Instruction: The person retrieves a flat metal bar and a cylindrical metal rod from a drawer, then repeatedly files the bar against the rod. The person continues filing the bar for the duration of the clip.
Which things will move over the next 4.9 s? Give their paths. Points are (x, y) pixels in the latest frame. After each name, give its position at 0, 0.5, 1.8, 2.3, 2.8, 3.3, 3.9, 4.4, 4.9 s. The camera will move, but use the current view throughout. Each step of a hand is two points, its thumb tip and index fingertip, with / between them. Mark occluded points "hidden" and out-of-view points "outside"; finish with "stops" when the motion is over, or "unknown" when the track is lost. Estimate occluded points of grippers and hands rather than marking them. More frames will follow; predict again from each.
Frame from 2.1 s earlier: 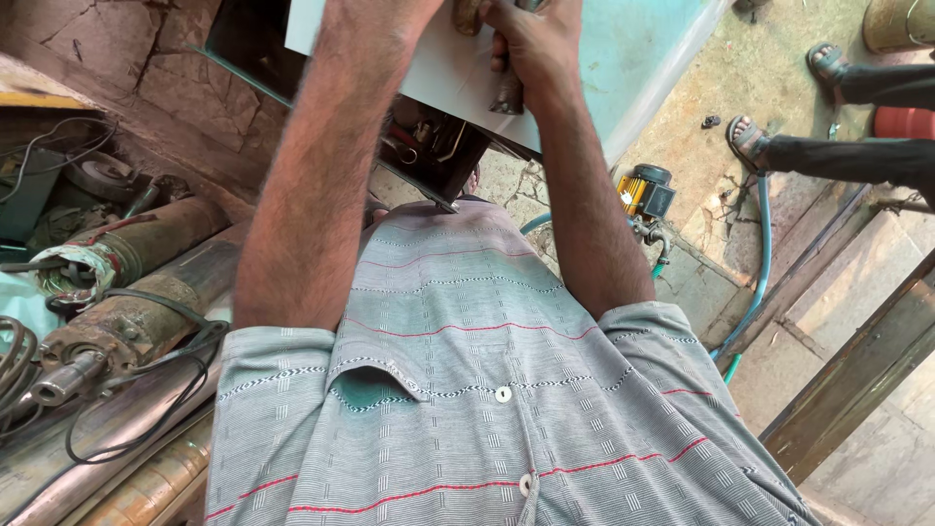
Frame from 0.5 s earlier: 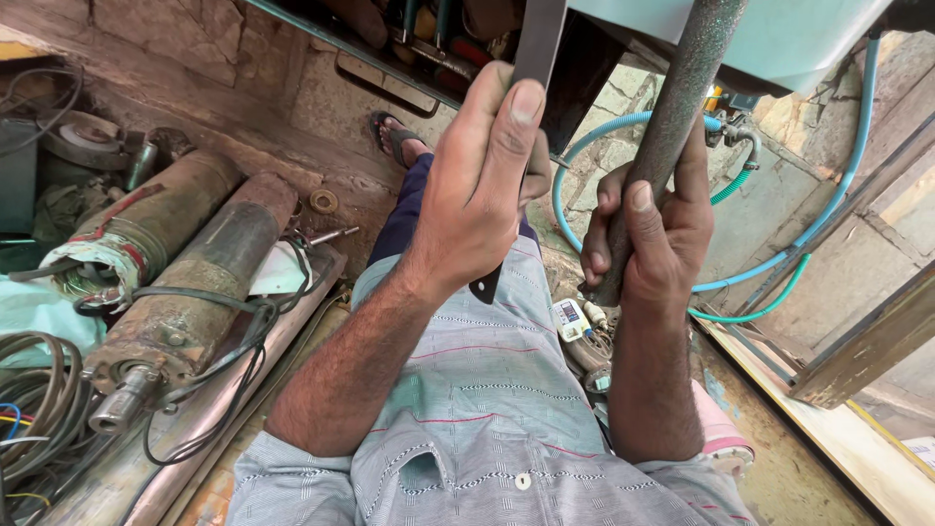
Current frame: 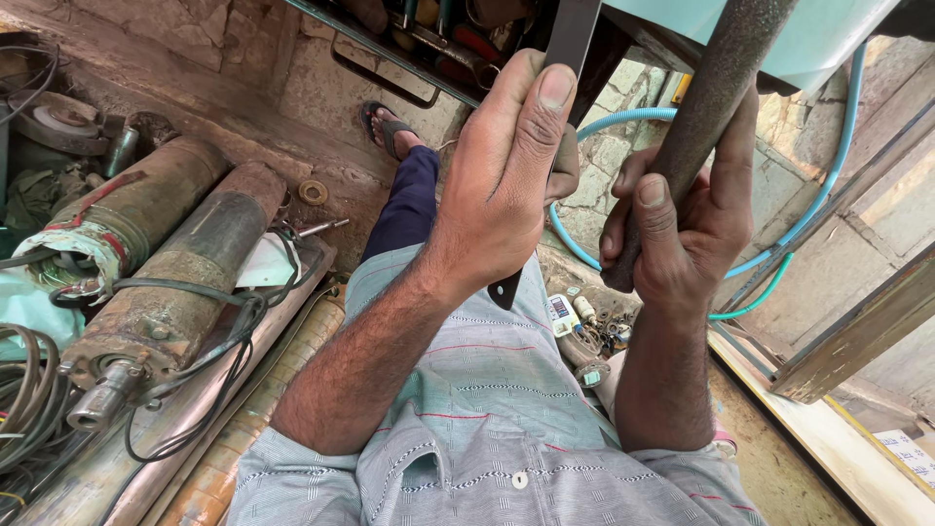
cylindrical metal rod: (711, 99) (691, 98) (677, 48) (723, 50) (693, 37) (844, 127) (851, 115) (786, 89) (737, 73)
flat dark metal bar with hole: (567, 47) (565, 51) (584, 41) (608, 30) (623, 29) (681, 34) (661, 74) (664, 75) (651, 60)
left hand: (557, 86)/(567, 130) (553, 92)/(568, 132) (562, 64)/(575, 102) (597, 67)/(585, 115) (616, 55)/(590, 111) (683, 19)/(661, 93) (667, 24)/(656, 83) (673, 15)/(651, 85) (652, 10)/(645, 75)
right hand: (650, 177)/(745, 96) (630, 179)/(717, 103) (643, 86)/(723, 23) (685, 100)/(791, 39) (648, 81)/(752, 23) (727, 110)/(818, 71) (727, 95)/(782, 47) (748, 117)/(836, 79) (729, 109)/(822, 50)

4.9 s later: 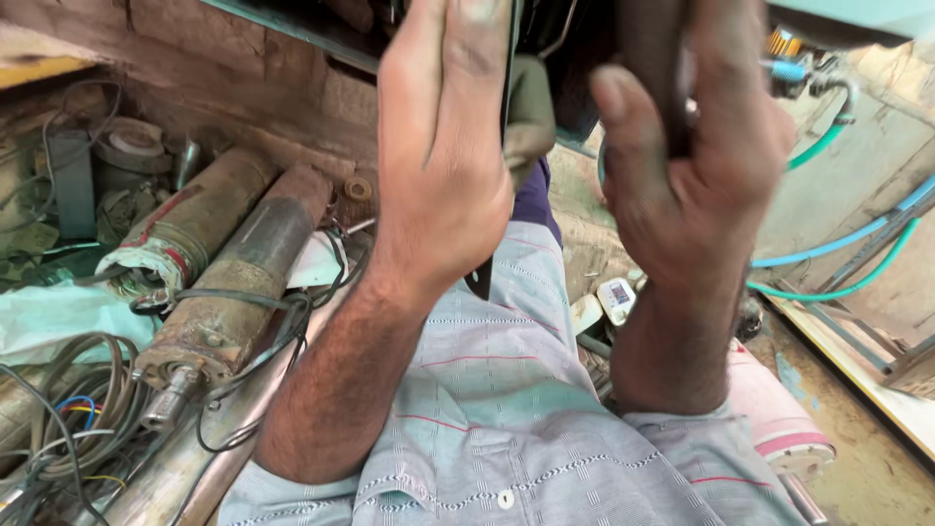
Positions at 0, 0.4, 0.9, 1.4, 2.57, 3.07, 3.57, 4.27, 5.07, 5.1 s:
cylindrical metal rod: (652, 37) (642, 22) outside (601, 9) (795, 118) (818, 149) (798, 135) (762, 110) (801, 113) (797, 113)
flat dark metal bar with hole: (511, 44) (504, 24) (484, 8) (487, 34) (627, 154) (576, 157) (526, 144) (583, 126) (680, 147) (677, 148)
left hand: outside/(522, 60) outside/(523, 64) (463, 35)/(488, 110) (469, 88)/(492, 129) (670, 48)/(661, 105) (609, 84)/(605, 118) (548, 56)/(554, 79) (596, 46)/(603, 104) (717, 87)/(685, 106) (719, 78)/(679, 111)
right hand: (651, 83)/outside (618, 77)/outside (619, 67)/outside (571, 59)/outside (731, 194)/(828, 131) (770, 186)/(869, 145) unknown

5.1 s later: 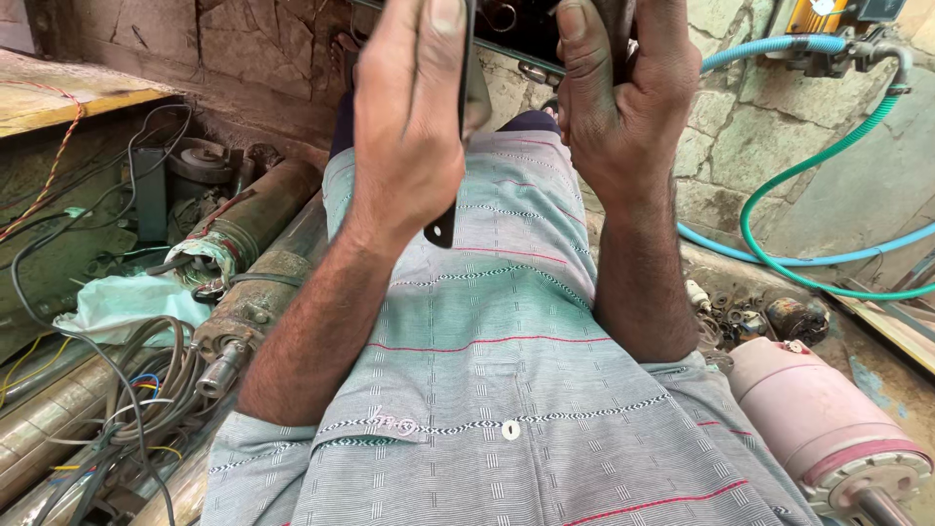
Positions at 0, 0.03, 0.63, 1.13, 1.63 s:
cylindrical metal rod: (618, 22) (618, 24) (641, 45) hidden hidden
flat dark metal bar with hole: (466, 58) (464, 60) (411, 67) stops
left hand: outside/(479, 26) outside/(474, 31) outside/(410, 22) outside/(422, 35) outside/(434, 29)
right hand: (571, 16)/outside (573, 17)/outside (603, 25)/(607, 26) outside/(531, 1) (540, 19)/(546, 30)

